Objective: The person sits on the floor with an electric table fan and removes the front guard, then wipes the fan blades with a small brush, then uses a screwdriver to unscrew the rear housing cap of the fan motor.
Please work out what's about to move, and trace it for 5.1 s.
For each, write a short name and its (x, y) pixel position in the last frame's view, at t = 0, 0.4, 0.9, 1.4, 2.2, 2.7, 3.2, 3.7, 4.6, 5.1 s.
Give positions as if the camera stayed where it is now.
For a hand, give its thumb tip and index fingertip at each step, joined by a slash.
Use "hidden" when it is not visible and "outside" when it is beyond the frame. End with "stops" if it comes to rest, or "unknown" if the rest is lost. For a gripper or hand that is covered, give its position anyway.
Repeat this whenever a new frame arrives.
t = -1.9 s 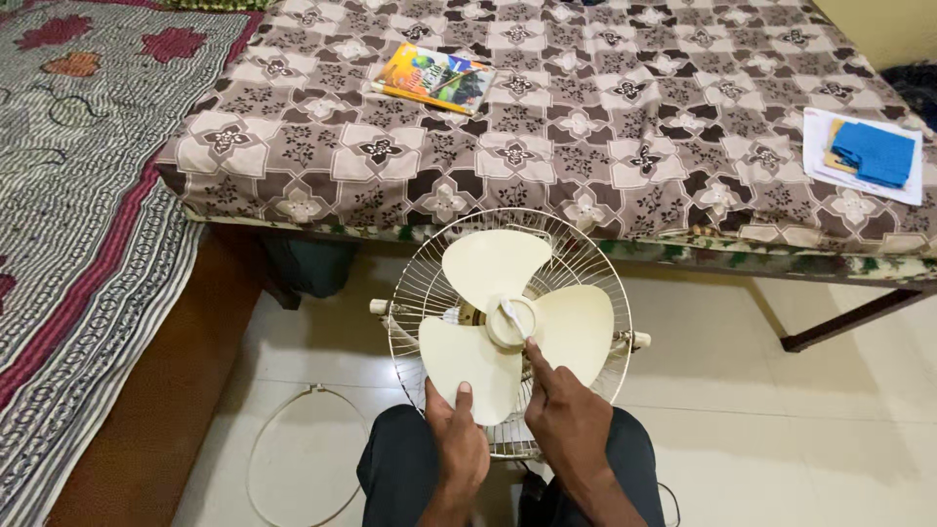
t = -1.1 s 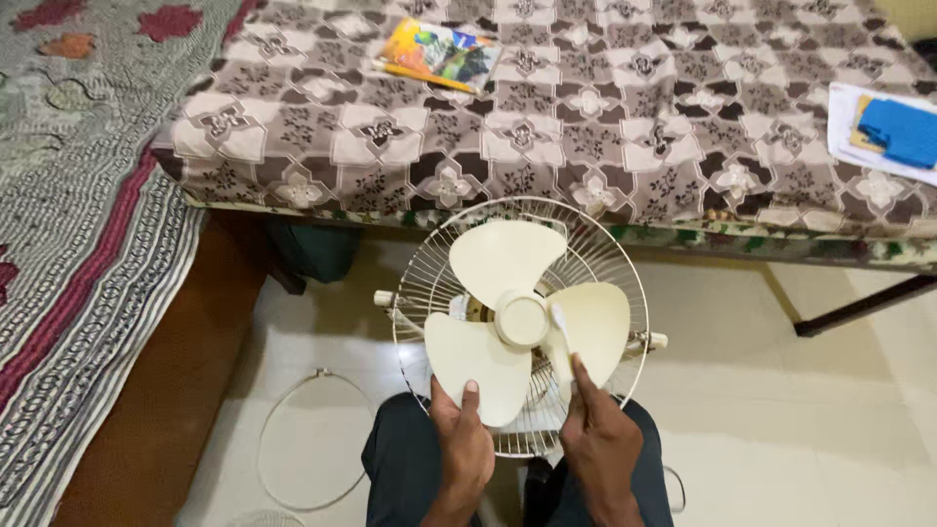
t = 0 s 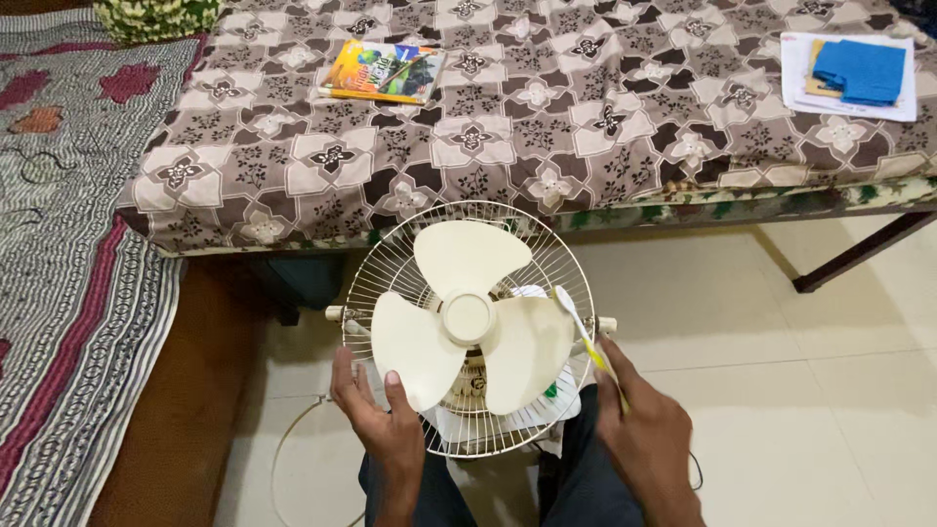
white and yellow toothbrush: (589, 343) (575, 378) (559, 395) (540, 390) (501, 356) (497, 369) (494, 369) (487, 381) (511, 384) (537, 372)
left hand: (391, 374)/(345, 352) (456, 429)/(438, 405) (471, 419)/(457, 385) (456, 394)/(459, 386) (458, 382)/(472, 371) (449, 378)/(462, 369) (429, 394)/(449, 375) (420, 394)/(442, 380) (448, 396)/(451, 379) (438, 391)/(446, 383)
right hand: (602, 382)/(606, 343) (595, 419)/(587, 382) (579, 437)/(567, 395) (562, 433)/(547, 389) (540, 397)/(508, 357) (534, 401)/(504, 366) (525, 413)/(497, 375) (518, 422)/(491, 384) (542, 418)/(515, 383) (566, 417)/(544, 379)

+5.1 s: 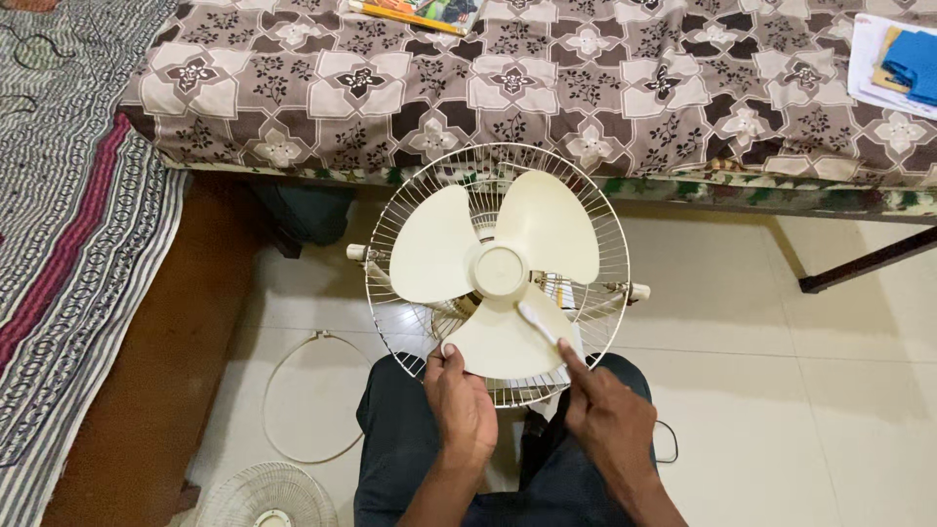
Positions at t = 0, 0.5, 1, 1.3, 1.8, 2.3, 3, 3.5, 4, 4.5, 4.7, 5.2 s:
white and yellow toothbrush: (553, 338) (563, 338) (565, 369) (561, 324) (580, 365) (547, 392) (574, 389) (492, 387) (495, 375) (492, 357) (485, 367) (505, 341)
left hand: (449, 344)/(457, 337) (449, 343)/(455, 340) (449, 343)/(454, 341) (449, 340)/(451, 337) (450, 344)/(456, 339) (450, 344)/(456, 340) (449, 339)/(455, 336) (448, 341)/(459, 336) (440, 341)/(457, 322) (431, 340)/(466, 316) (426, 338)/(464, 313) (423, 340)/(469, 310)
right hand: (576, 386)/(560, 346) (584, 387)/(571, 346) (584, 416)/(572, 370) (582, 375)/(570, 330) (594, 409)/(588, 369) (569, 447)/(558, 398) (593, 438)/(583, 397) (523, 443)/(506, 395) (529, 416)/(510, 375) (524, 392)/(500, 356) (518, 392)/(498, 362) (526, 388)/(505, 354)

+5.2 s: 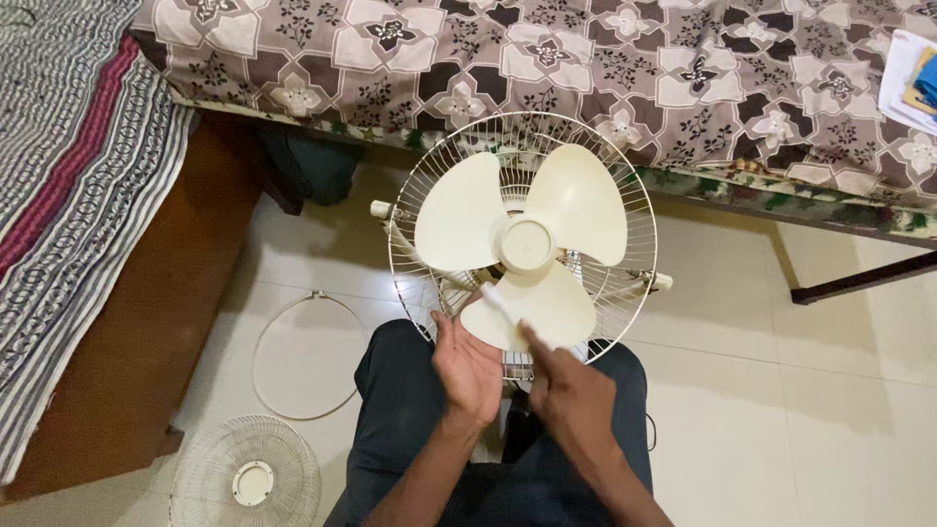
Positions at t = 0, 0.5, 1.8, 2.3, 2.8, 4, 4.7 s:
cream table fan: (526, 244) (524, 246) (524, 246) (522, 247) (523, 252) (524, 252) (496, 254)
white and yellow toothbrush: (517, 321) (498, 346) (578, 301) (573, 308) (600, 355) (599, 367) (541, 335)
left hand: (434, 312)/(482, 286) (433, 313)/(484, 288) (482, 318)/(490, 293) (483, 318)/(491, 296) (479, 323)/(487, 301) (512, 348)/(472, 298) (444, 344)/(455, 293)
right hand: (532, 369)/(516, 334) (534, 372)/(518, 335) (593, 352)/(586, 310) (588, 355)/(584, 312) (608, 416)/(603, 367) (602, 394)/(607, 360) (545, 384)/(549, 331)

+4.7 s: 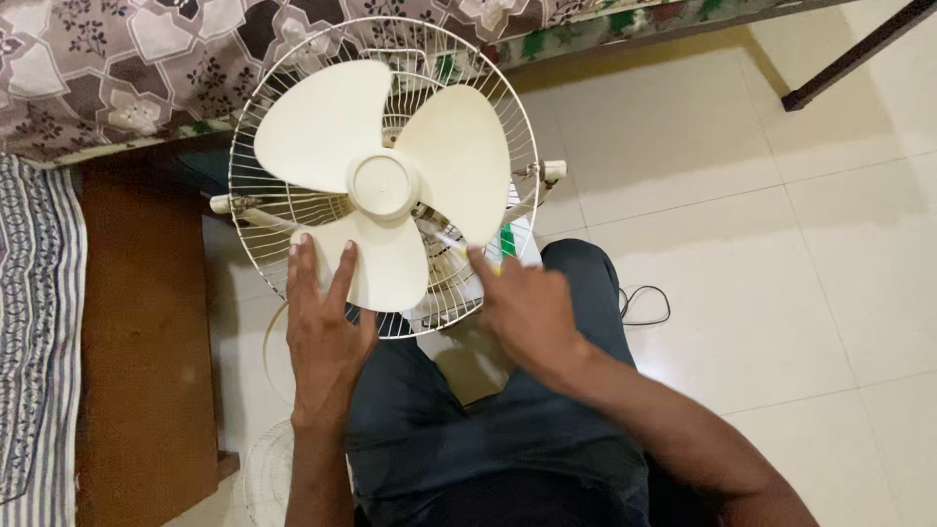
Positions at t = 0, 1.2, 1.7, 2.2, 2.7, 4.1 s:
cream table fan: (382, 184) (378, 187) (373, 195) (373, 195) (386, 188) (408, 161)
white and yellow toothbrush: (466, 252) (476, 255) (437, 262) (438, 312) (459, 275) (475, 266)
left hand: (369, 299)/(351, 244) (341, 303)/(346, 252) (341, 303)/(346, 257) (344, 300)/(347, 257) (356, 289)/(299, 245) (331, 207)/(277, 177)
right hand: (488, 300)/(472, 245) (513, 307)/(493, 259) (459, 320)/(451, 259) (473, 356)/(452, 305) (485, 324)/(471, 263) (528, 326)/(486, 272)

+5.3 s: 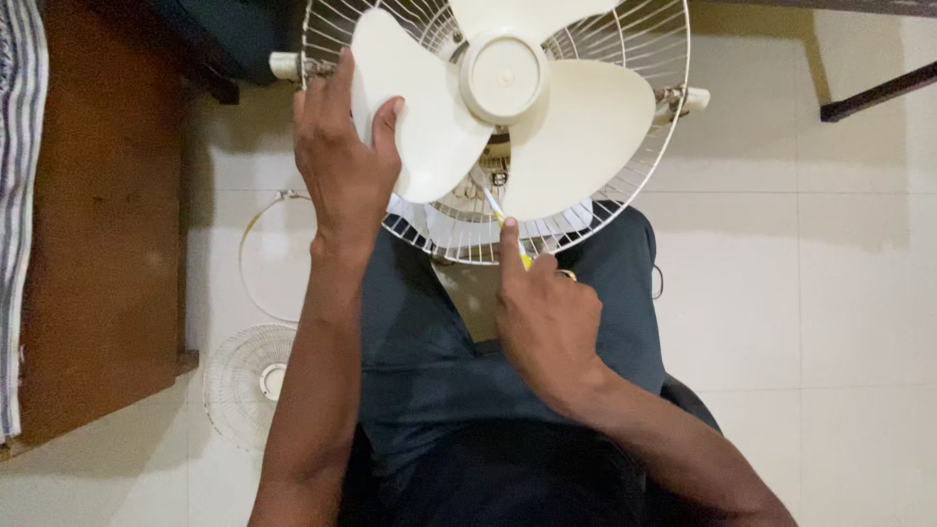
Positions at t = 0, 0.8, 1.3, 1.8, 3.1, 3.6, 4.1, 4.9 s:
white and yellow toothbrush: (502, 220) (500, 211) (517, 203) (520, 202) (505, 213) (517, 224) (518, 204) (523, 202)
left hand: (393, 104)/(345, 49) (392, 103)/(347, 53) (403, 106)/(355, 54) (407, 106)/(357, 56) (401, 113)/(352, 62) (405, 117)/(357, 64) (405, 112)/(358, 61) (420, 155)/(366, 105)
right hand: (515, 276)/(508, 209) (513, 275)/(511, 212) (518, 266)/(515, 198) (514, 265)/(522, 198) (507, 269)/(509, 208) (521, 284)/(523, 224) (519, 268)/(517, 196) (519, 260)/(511, 183)

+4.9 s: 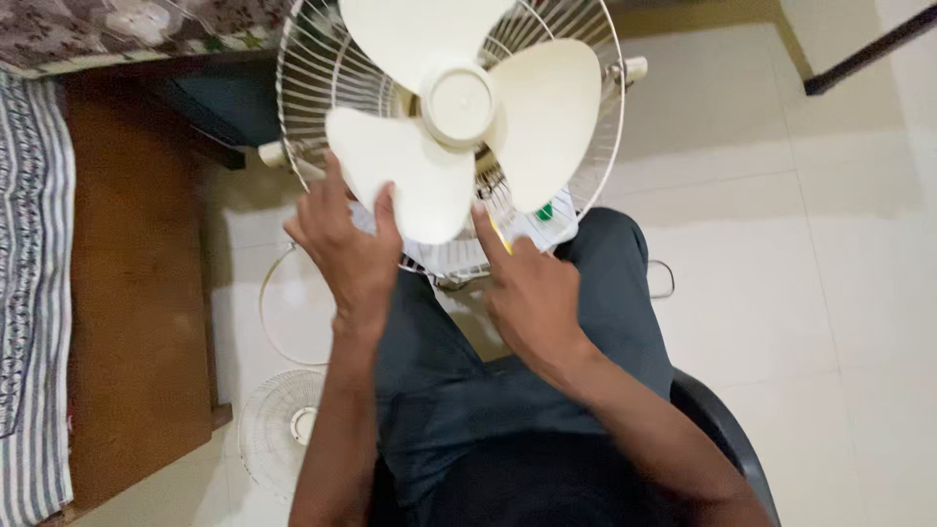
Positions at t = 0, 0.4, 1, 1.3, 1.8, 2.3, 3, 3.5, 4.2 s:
cream table fan: (457, 108) (455, 98) (464, 101) (457, 98) (454, 121) (454, 120) (468, 119) (452, 101) (466, 147)
white and yellow toothbrush: (492, 222) (531, 220) (589, 216) (728, 103) (617, 145) (562, 177) (751, 260) (629, 232) (619, 325)
left hand: (390, 193)/(333, 156) (384, 198)/(305, 184) (366, 199)/(344, 168) (315, 194)/(250, 164) (308, 16)/(301, 29) (287, 68)/(278, 62) (310, 93)/(296, 67) (320, 129)/(309, 107) (363, 237)/(356, 229)
right hand: (498, 278)/(477, 207) (518, 269)/(489, 219) (632, 257)/(613, 227) (672, 146)/(675, 178) (576, 178)/(567, 190) (542, 160)/(539, 193) (685, 211)/(645, 234) (614, 92)/(572, 65) (619, 288)/(575, 264)

